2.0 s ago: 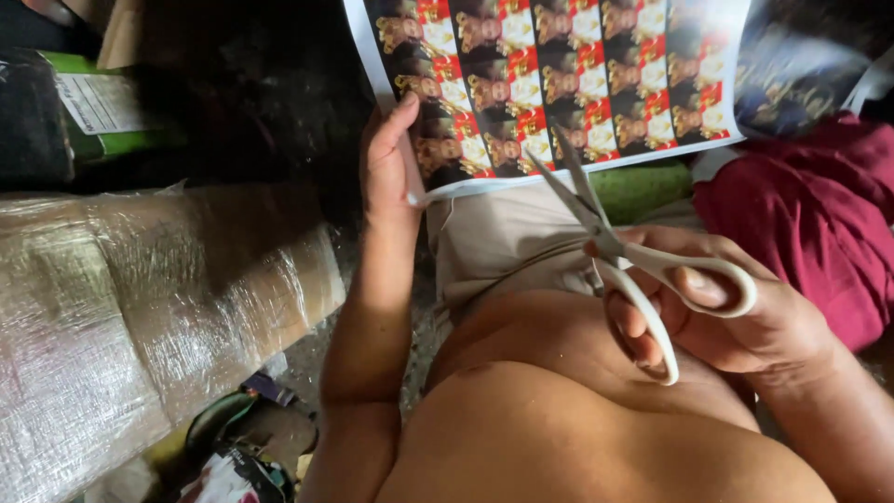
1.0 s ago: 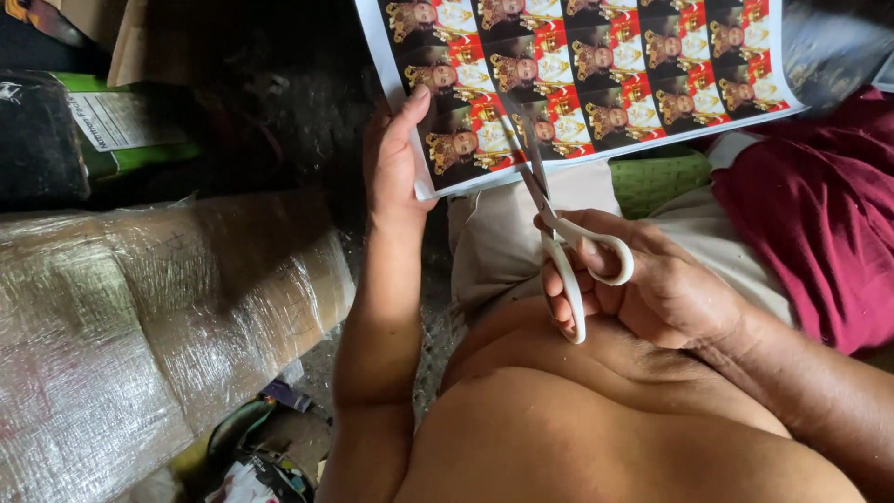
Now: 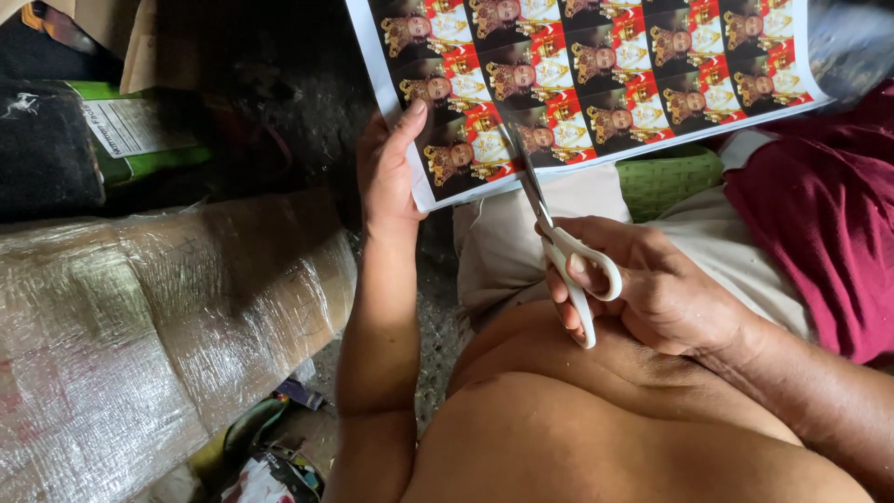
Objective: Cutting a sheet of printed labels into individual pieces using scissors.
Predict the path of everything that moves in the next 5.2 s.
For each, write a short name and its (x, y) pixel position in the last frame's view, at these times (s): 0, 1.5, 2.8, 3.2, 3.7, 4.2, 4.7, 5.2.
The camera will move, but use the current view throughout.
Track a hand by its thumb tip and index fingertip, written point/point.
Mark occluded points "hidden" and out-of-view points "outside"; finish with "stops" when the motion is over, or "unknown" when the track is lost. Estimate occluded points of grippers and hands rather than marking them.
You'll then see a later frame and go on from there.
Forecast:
white-handled scissors: (549, 231) (531, 190) (521, 148) (526, 156) (524, 134) (522, 120) (513, 105) (504, 82)
red printed label sheet: (587, 73) (559, 44) (560, 21) (562, 4) (563, 2) outside outside outside
left hand: (419, 104)/(415, 84) (427, 131)/(419, 122) (426, 129)/(411, 100) (401, 63)/(399, 80) (411, 76)/(409, 77) (413, 75)/(410, 72) (411, 83)/(409, 77) (412, 94)/(410, 90)
right hand: (569, 267)/(553, 274) (554, 225)/(543, 225) (541, 178)/(529, 167) (546, 182)/(532, 162) (548, 162)/(529, 146) (547, 149)/(526, 128) (538, 133)/(517, 113) (534, 110)/(512, 95)

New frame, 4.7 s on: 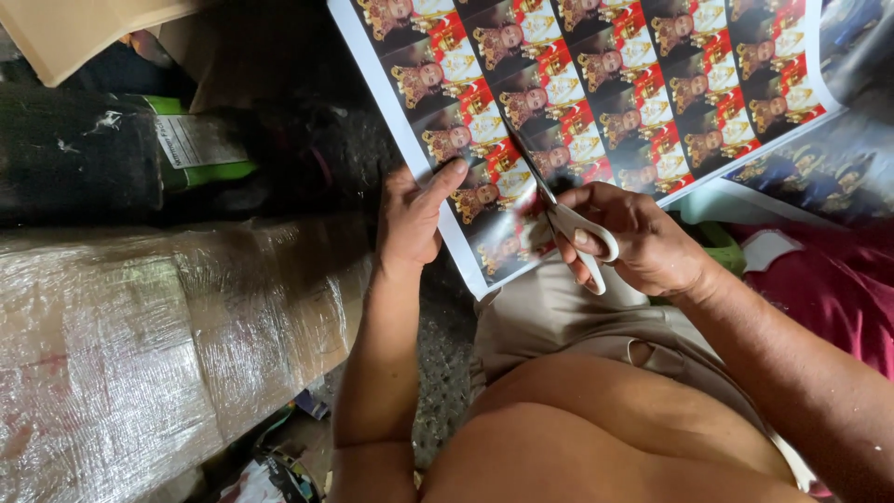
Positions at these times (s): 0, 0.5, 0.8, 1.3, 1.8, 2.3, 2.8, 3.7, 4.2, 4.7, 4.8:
white-handled scissors: (550, 204) (544, 183) (544, 178) (541, 171) (542, 165) (539, 157) (532, 144) (522, 124) (515, 119) (508, 109) (507, 108)
red printed label sheet: (594, 98) (594, 89) (598, 89) (615, 85) (596, 78) (591, 74) (591, 69) (587, 58) (589, 54) (586, 48) (584, 46)
left hand: (459, 169)/(458, 163) (458, 176)/(457, 171) (459, 177)/(457, 178) (441, 160)/(431, 153) (431, 123)/(429, 123) (437, 127)/(433, 121) (429, 131)/(426, 130) (432, 133)/(428, 129) (427, 140)/(427, 138) (435, 141)/(428, 135) (436, 140)/(429, 135)
right hand: (571, 235)/(553, 210) (569, 213)/(550, 192) (566, 204)/(546, 184) (560, 196)/(544, 175) (564, 191)/(545, 167) (559, 180)/(538, 159) (551, 169)/(530, 148) (542, 149)/(519, 125) (532, 141)/(512, 119) (528, 133)/(509, 111) (526, 131)/(507, 107)

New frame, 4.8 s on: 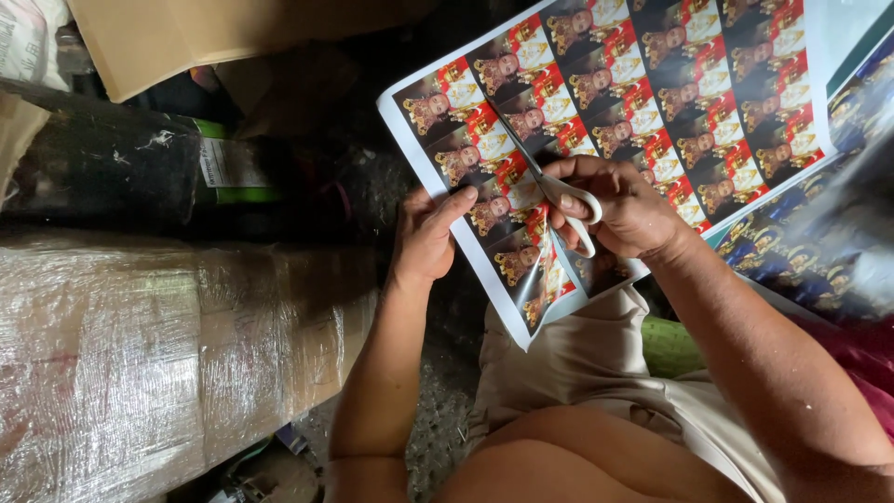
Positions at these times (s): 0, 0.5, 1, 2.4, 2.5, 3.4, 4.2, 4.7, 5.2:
white-handled scissors: (542, 179) (536, 167) (535, 159) (581, 211) (597, 217) (794, 323) outside outside (747, 426)
red printed label sheet: (615, 137) (615, 136) (615, 139) (888, 398) stops
strip of five red labels: hidden hidden hidden (437, 281) (451, 313) (539, 368) (584, 310) (501, 323) (490, 272)
left hand: (476, 198)/(470, 192) (479, 198)/(472, 191) (479, 193)/(475, 185) (454, 310)/(440, 265) (460, 349)/(442, 281) (479, 418)/(488, 380) (442, 334)/(435, 312) (330, 326)/(316, 303) (320, 324)/(284, 307)
right hand: (558, 201)/(541, 178) (554, 188)/(537, 168) (546, 174)/(528, 153) (603, 223)/(574, 217) (613, 244)/(575, 220) (694, 371)/(758, 263) (804, 316)/outside (808, 363)/outside (696, 492)/(700, 429)

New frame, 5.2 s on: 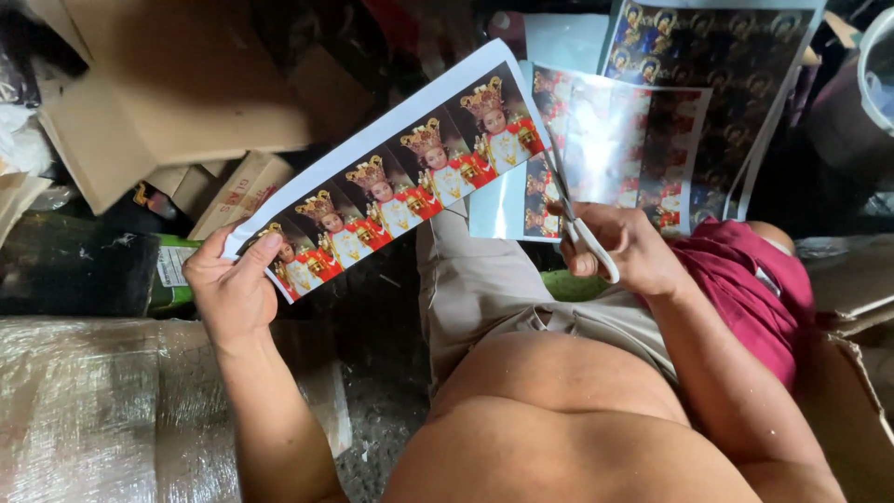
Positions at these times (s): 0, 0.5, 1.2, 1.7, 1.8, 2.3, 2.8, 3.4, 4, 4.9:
white-handled scissors: (570, 217) (567, 221) (568, 222) (570, 222) (572, 225) (577, 224) (575, 227) (572, 238) (575, 230) (576, 226)
strip of five red labels: (398, 182) (400, 196) (397, 196) (400, 196) (401, 200) (407, 203) (419, 213) (413, 202) (419, 207) (434, 223)
left hand: (285, 236)/(257, 221) (291, 239)/(264, 222) (294, 238)/(269, 221) (292, 239)/(269, 220) (293, 240)/(270, 221) (305, 240)/(282, 222) (325, 243)/(305, 226) (314, 239)/(295, 223) (319, 240)/(299, 221) (341, 247)/(322, 225)
right hand: (560, 273)/(555, 243) (566, 271)/(550, 217) (562, 273)/(556, 218) (568, 270)/(558, 220) (571, 271)/(558, 221) (578, 276)/(553, 221) (571, 276)/(551, 221) (576, 282)/(555, 242) (578, 277)/(554, 241) (574, 270)/(560, 235)

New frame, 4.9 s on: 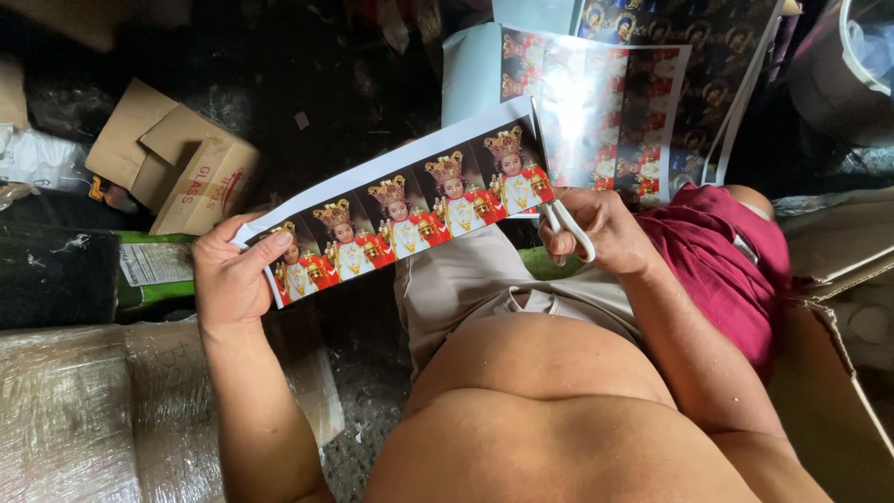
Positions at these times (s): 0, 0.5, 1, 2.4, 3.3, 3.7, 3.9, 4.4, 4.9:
white-handled scissors: (550, 198) (568, 179) (561, 155) (599, 130) (542, 250) (544, 250) (545, 247) (540, 245) (547, 238)
strip of five red labels: (400, 204) (402, 208) (435, 251) (444, 180) (438, 194) (437, 198) (438, 199) (450, 212) (462, 215)
left hand: (299, 237)/(275, 215) (305, 240)/(281, 219) (363, 226)/(365, 187) (412, 139)/(413, 142) (414, 153)/(416, 161) (416, 155)/(416, 163) (416, 155)/(417, 164) (436, 164)/(435, 175) (444, 175)/(452, 177)
right hand: (550, 245)/(534, 208) (546, 229)/(550, 205) (551, 199)/(529, 134) (544, 197)/(565, 137) (542, 303)/(556, 291) (543, 300)/(539, 278) (546, 299)/(528, 253) (537, 297)/(555, 290) (544, 290)/(537, 249)

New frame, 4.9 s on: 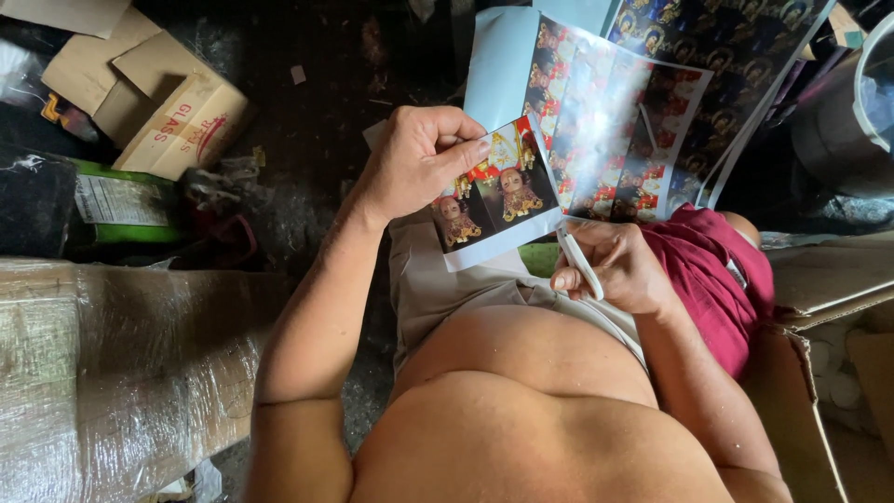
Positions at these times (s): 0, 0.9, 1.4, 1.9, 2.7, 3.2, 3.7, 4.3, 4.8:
white-handled scissors: (563, 231) (616, 151) (590, 88) (566, 171) (543, 227) stops
strip of five red labels: (494, 193) (536, 120) (458, 97) (410, 121) (419, 121) (419, 125) (417, 126) (417, 126) (425, 137)
left hand: (484, 148)/(491, 151) (486, 103)/(486, 76) (430, 143)/(445, 95) (392, 112)/(390, 96) (388, 94)/(391, 97) (397, 101)/(396, 87) (399, 102)/(400, 80) (400, 106)/(404, 88) (439, 141)/(418, 93)
right hand: (553, 283)/(549, 241) (563, 224)/(574, 159) (528, 151)/(558, 85) (538, 221)/(552, 215) (541, 282)/(524, 237) (537, 280)/(552, 271) (534, 279)/(548, 272) (535, 276)/(519, 231) (539, 279)/(525, 231)

